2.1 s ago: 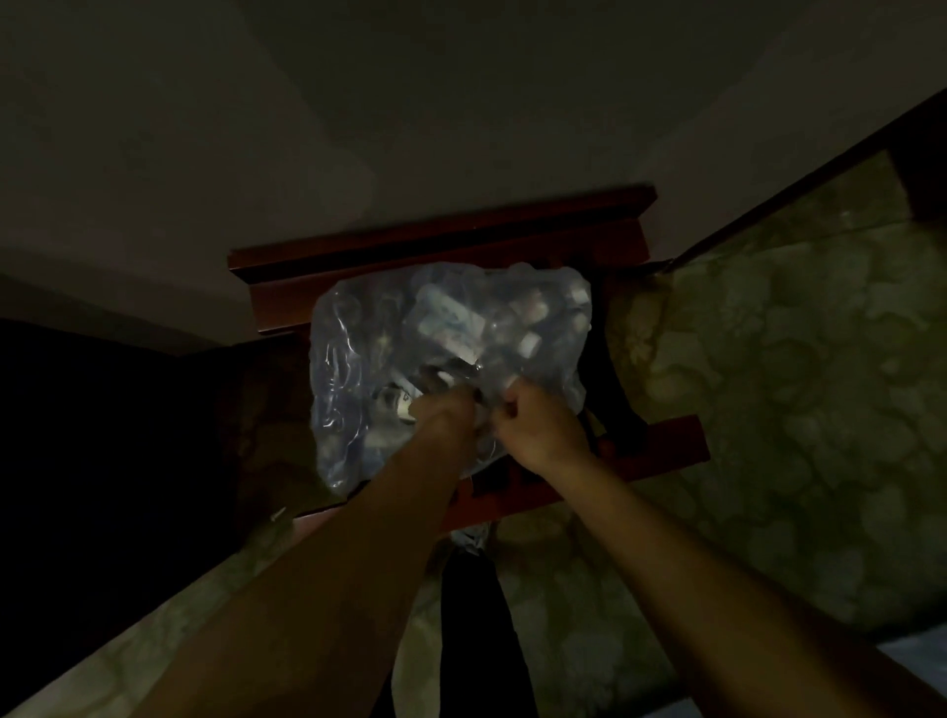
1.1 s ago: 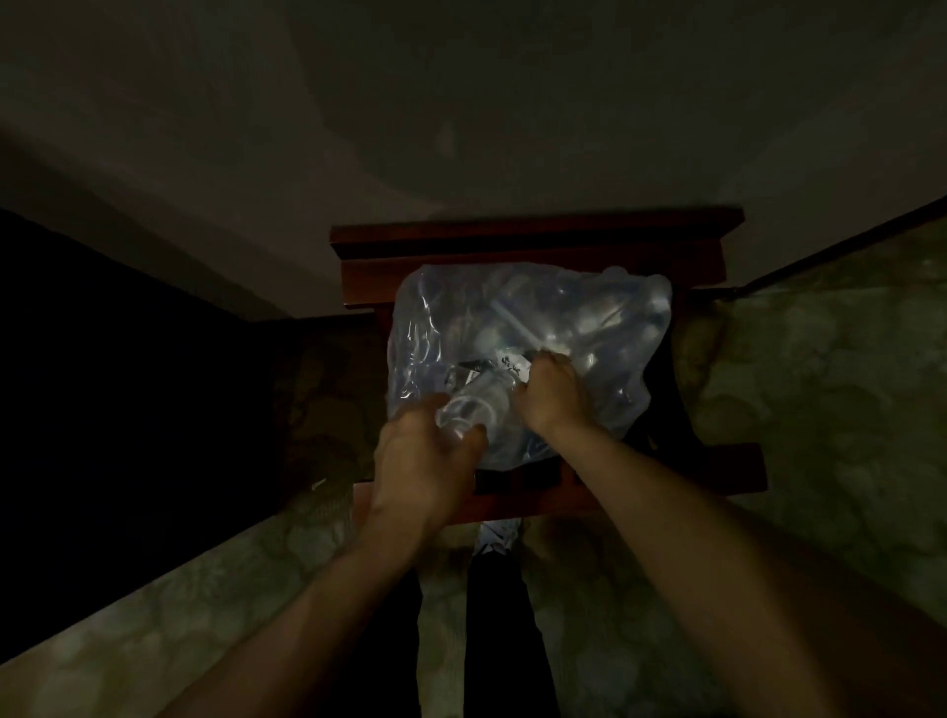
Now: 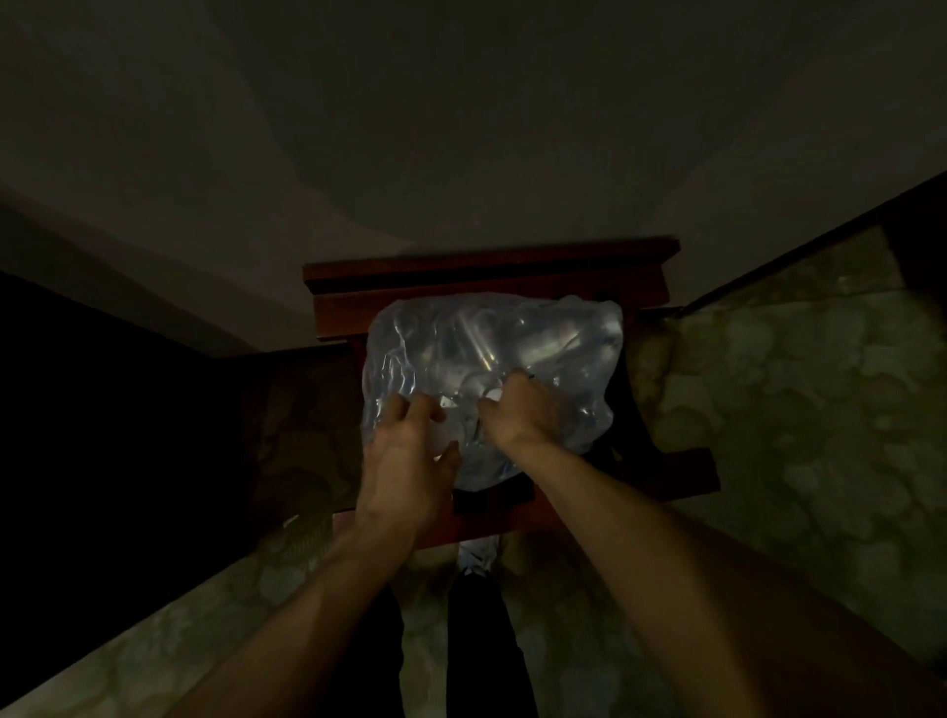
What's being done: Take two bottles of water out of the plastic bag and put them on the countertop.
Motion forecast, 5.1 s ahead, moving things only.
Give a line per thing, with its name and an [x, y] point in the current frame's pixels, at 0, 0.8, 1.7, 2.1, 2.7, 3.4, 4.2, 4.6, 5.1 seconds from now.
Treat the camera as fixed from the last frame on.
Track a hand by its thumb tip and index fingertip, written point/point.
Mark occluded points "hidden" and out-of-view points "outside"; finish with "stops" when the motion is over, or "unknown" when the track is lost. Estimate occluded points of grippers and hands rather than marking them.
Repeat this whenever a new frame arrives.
clear water bottle with white cap: [447, 426] [426, 406] hidden hidden hidden hidden hidden hidden hidden
clear water bottle with white cap: [493, 397] [543, 381] hidden hidden hidden hidden hidden hidden hidden
left hand: [454, 446]/[442, 410] [441, 406]/[443, 360] unknown
right hand: [487, 392]/[501, 380] [540, 364]/[544, 331] unknown

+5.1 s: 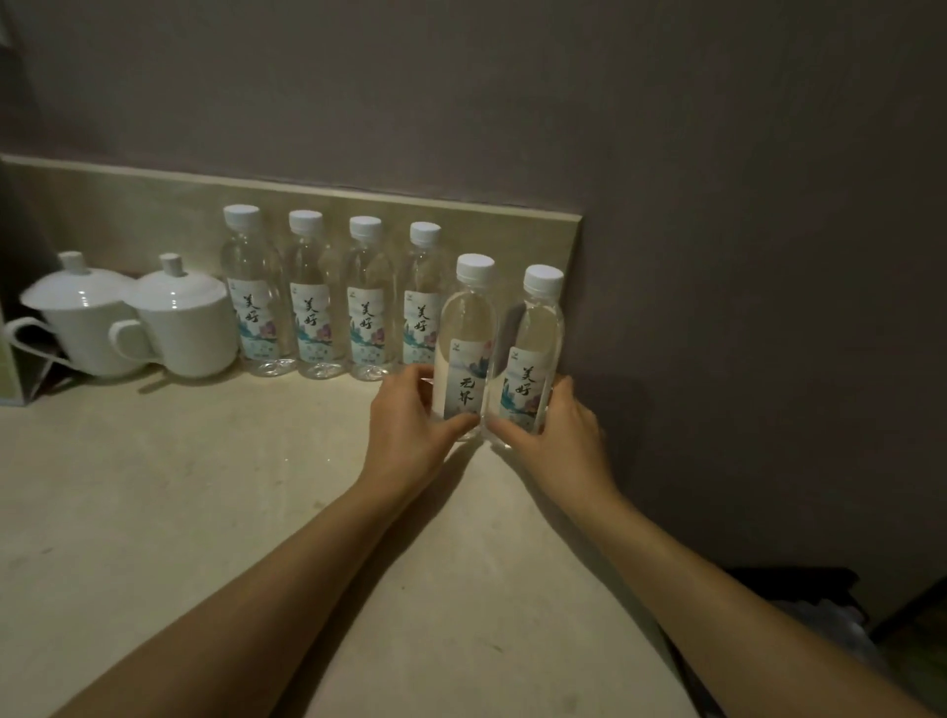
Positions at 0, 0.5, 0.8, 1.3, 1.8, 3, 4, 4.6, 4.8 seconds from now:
clear water bottle with white cap: [465, 349] [477, 330] [477, 320] [476, 306] [476, 302] [477, 303] [677, 418] hidden hidden
clear water bottle with white cap: [528, 358] [534, 333] [532, 322] [525, 306] [526, 304] [526, 306] [703, 389] hidden hidden
left hand: [478, 414]/[442, 371] [483, 389]/[445, 367] [481, 377]/[446, 369] [478, 363]/[458, 369] [476, 358]/[471, 367] [475, 360]/[473, 374] outside outside [911, 652]/[921, 680]
right hand: [488, 417]/[530, 386] [497, 392]/[538, 366] [499, 380]/[534, 360] [498, 362]/[530, 345] [498, 360]/[528, 344] [491, 365]/[533, 352] outside outside outside

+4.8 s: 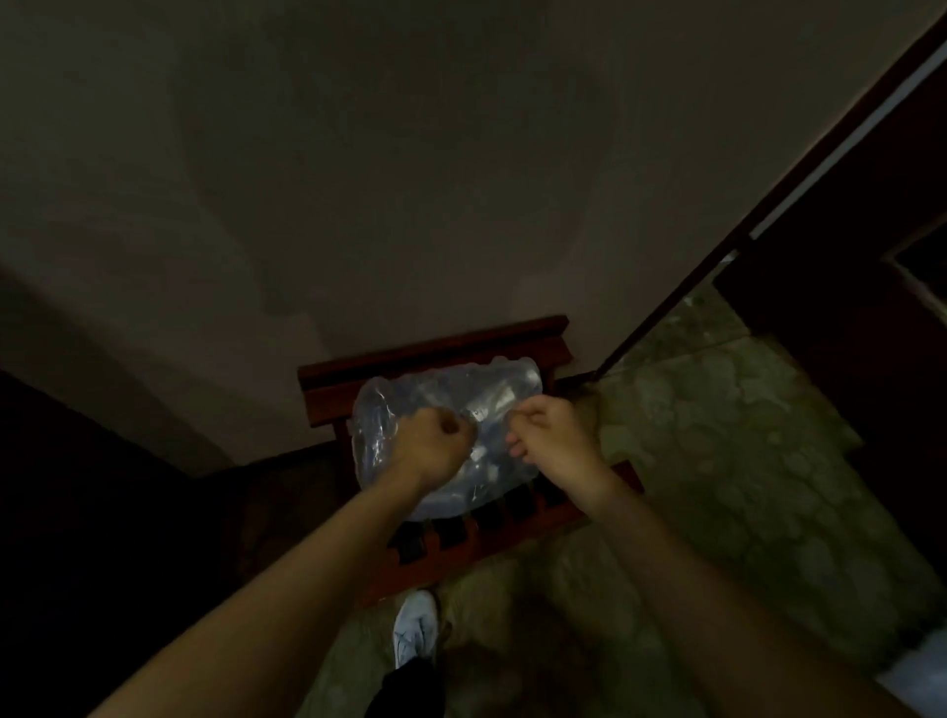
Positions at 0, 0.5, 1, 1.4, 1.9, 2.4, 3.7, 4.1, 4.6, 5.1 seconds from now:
clear water bottle with white cap: hidden hidden hidden hidden [468, 424] [432, 400] [388, 412] [384, 410] [391, 347] [340, 317]
clear water bottle with white cap: hidden hidden hidden hidden hidden hidden [444, 449] [470, 416] [450, 352] [403, 294]
left hand: [468, 420]/[466, 449] [450, 427]/[458, 439] [444, 455]/[446, 468] [452, 454]/[450, 464] [446, 438]/[443, 419] [456, 418]/[430, 401] [411, 419]/[392, 416] [408, 414]/[384, 410] [417, 357]/[397, 347] [384, 334]/[347, 314]
right hand: [512, 416]/[504, 426] [475, 420]/[466, 426] [448, 437]/[459, 427] [460, 433]/[470, 424] [457, 412]/[459, 417] [462, 343]/[461, 379] [437, 454]/[437, 444] [451, 410]/[468, 401] [425, 322]/[453, 331] [366, 241]/[422, 236]

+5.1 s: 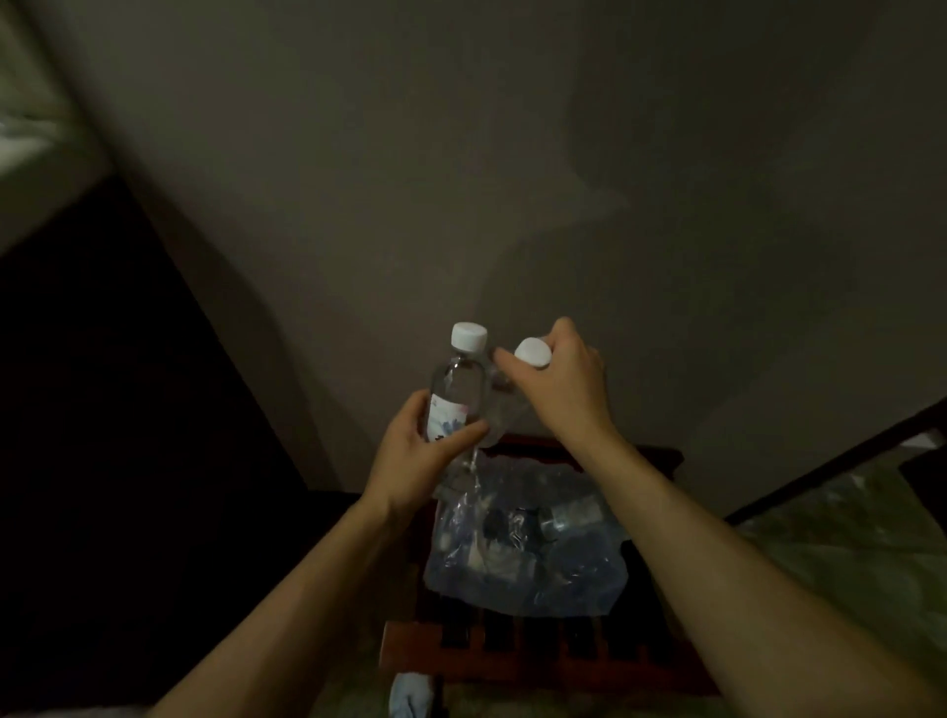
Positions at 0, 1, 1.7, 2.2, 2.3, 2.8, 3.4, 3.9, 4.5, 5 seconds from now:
clear water bottle with white cap: [456, 403] outside outside outside outside outside outside outside outside outside
clear water bottle with white cap: [511, 397] outside outside outside outside outside outside outside outside outside
left hand: [484, 427]/[462, 400] outside outside outside outside outside outside outside outside outside
right hand: [493, 349]/[539, 355] outside outside outside outside outside outside outside outside outside

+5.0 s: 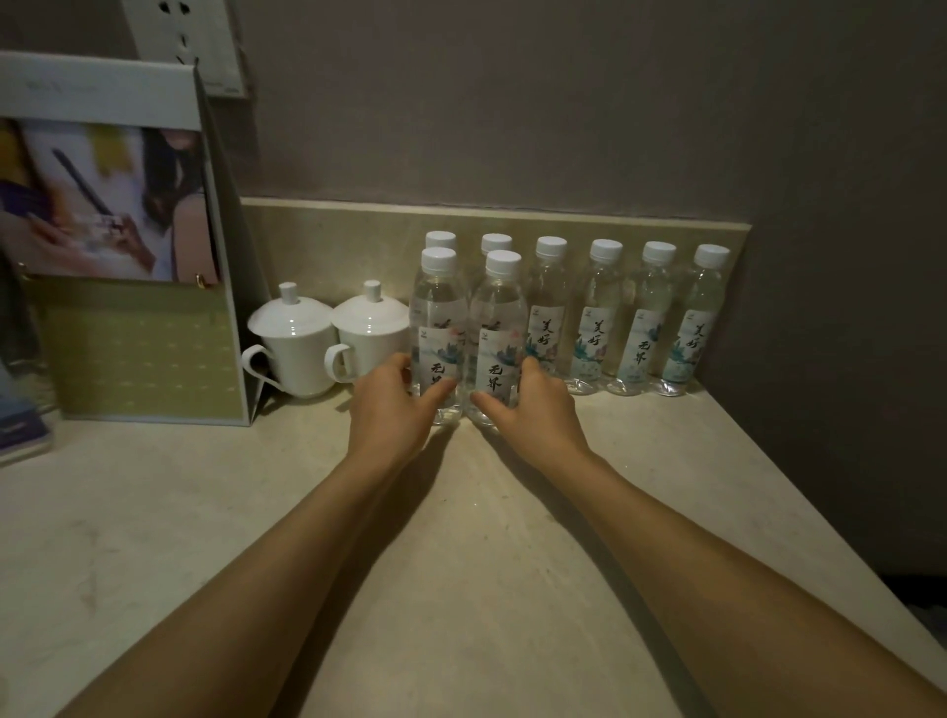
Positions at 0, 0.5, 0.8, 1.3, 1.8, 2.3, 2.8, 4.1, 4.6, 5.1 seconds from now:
clear plastic bag of water bottles: outside outside outside outside outside outside outside [938, 685] [935, 684] [924, 684]
left hand: [450, 374]/[427, 355] [447, 375]/[425, 354] [451, 365]/[420, 350] [669, 398]/[664, 418] outside outside outside outside outside outside
right hand: [472, 390]/[504, 372] [471, 390]/[505, 373] [475, 394]/[505, 366] [674, 417]/[671, 434] outside outside outside outside outside outside

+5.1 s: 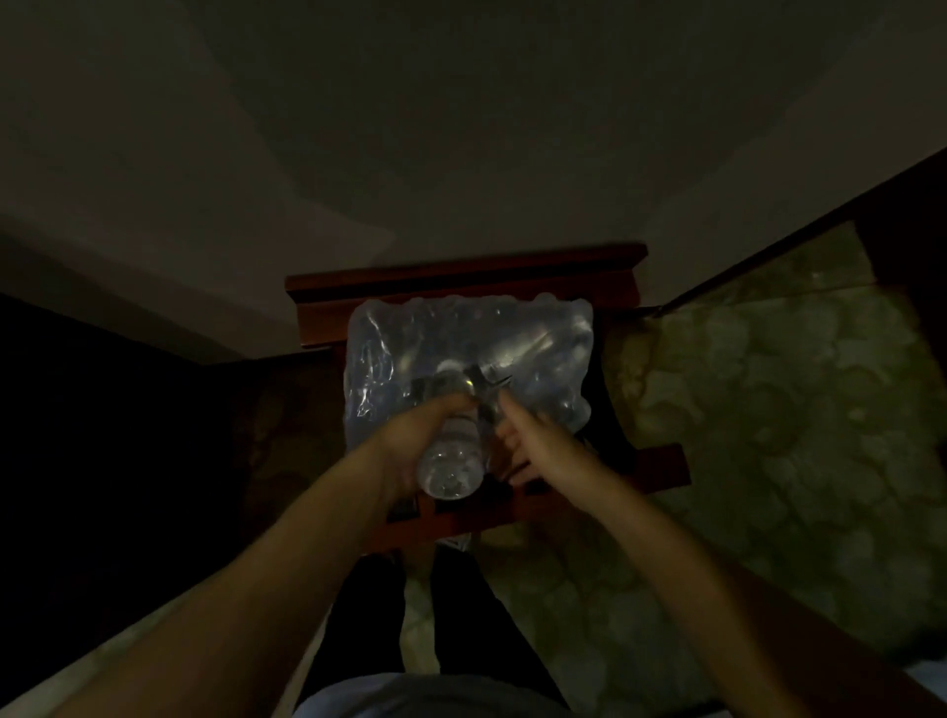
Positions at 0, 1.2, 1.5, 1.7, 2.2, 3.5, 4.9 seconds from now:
clear water bottle with white cap: [451, 441] [392, 436] [396, 432] [399, 441] [393, 434] outside hidden
clear water bottle with white cap: hidden hidden hidden [470, 388] [465, 396] [148, 165] hidden
left hand: [478, 404]/[484, 420] [425, 429]/[418, 427] [431, 422]/[414, 421] [434, 432]/[420, 431] [414, 409]/[408, 428] outside/[40, 210] unknown
right hand: [488, 396]/[483, 430] [480, 413]/[490, 409] [470, 397]/[476, 390] [460, 380]/[460, 386] [451, 396]/[447, 400] [127, 294]/[163, 231] unknown

